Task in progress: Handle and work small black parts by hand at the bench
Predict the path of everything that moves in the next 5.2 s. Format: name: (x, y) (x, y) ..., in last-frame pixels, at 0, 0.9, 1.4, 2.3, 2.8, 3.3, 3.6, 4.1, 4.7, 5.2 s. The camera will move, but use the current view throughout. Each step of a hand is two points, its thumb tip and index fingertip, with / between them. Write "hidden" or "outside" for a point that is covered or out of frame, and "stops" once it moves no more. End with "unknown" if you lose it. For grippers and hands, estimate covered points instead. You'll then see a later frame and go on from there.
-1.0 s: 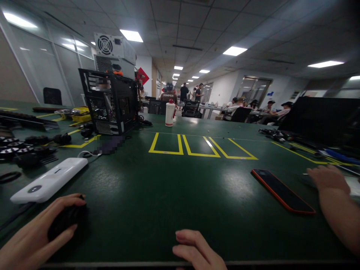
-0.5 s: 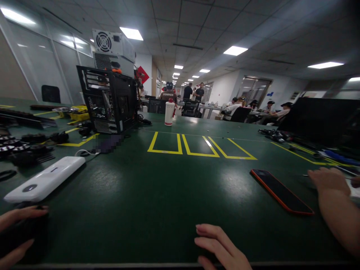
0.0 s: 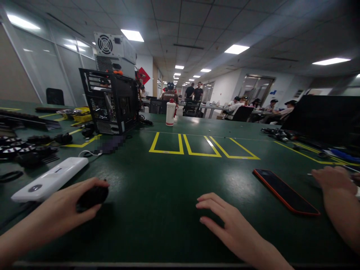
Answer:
right hand: (205, 219)/(197, 209) (178, 167)/(175, 162) (179, 166)/(177, 158) (179, 167)/(177, 158) (179, 169)/(178, 160) (179, 167)/(178, 159) (178, 170)/(177, 160) (179, 166)/(178, 160) stops

